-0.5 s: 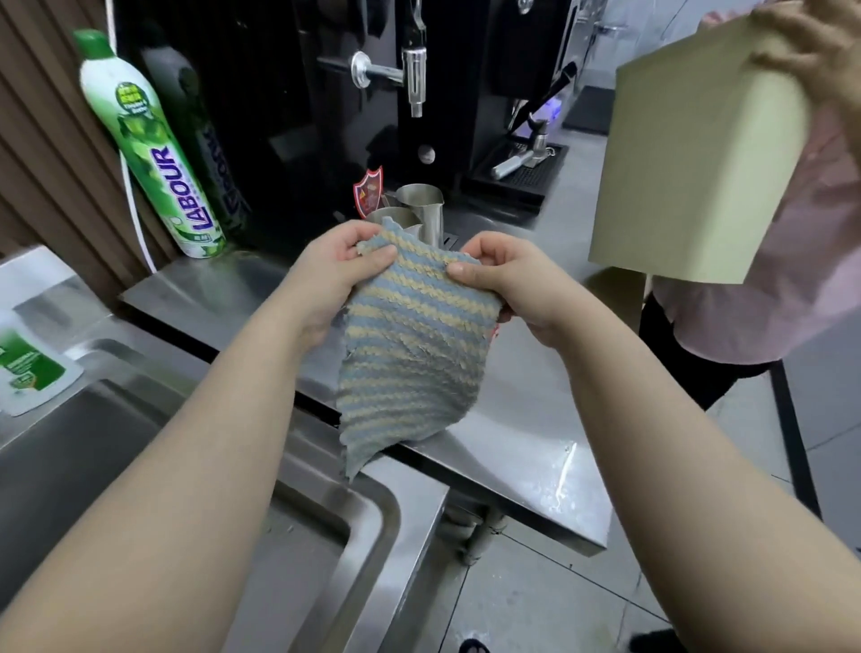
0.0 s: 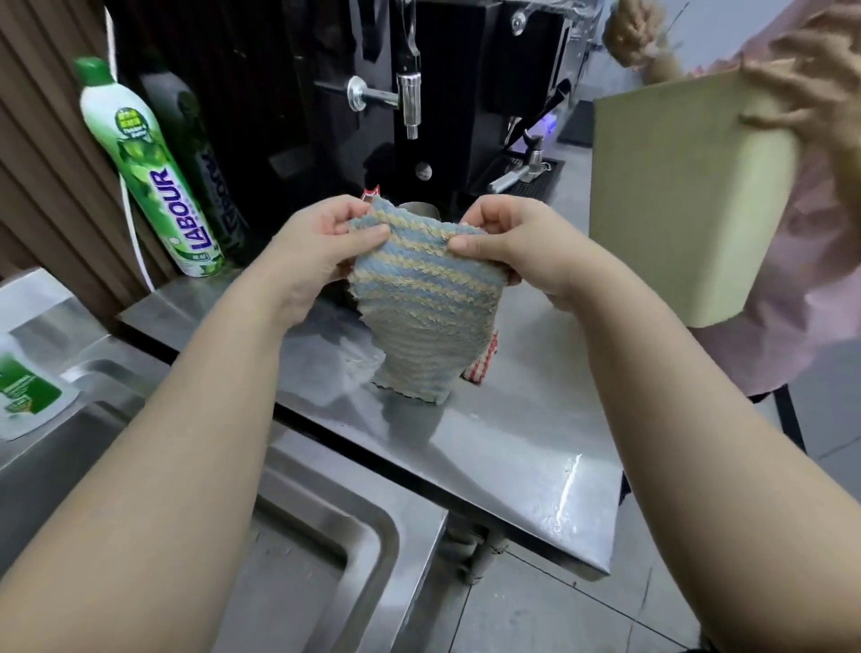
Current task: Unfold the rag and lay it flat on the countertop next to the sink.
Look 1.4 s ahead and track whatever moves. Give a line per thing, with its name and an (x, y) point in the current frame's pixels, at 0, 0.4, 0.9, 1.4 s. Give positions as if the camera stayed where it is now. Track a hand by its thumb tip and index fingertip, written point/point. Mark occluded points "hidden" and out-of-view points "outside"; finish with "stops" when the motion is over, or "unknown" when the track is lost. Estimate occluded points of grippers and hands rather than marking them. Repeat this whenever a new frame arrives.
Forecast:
blue and yellow striped rag: (424, 299) (425, 362) (428, 411) (412, 445)
left hand: (389, 231)/(391, 225) (408, 223)/(402, 214) (407, 332)/(406, 319) (378, 408)/(402, 405)
right hand: (446, 245)/(467, 241) (461, 243)/(486, 236) (465, 335)/(476, 332) (449, 419)/(443, 404)

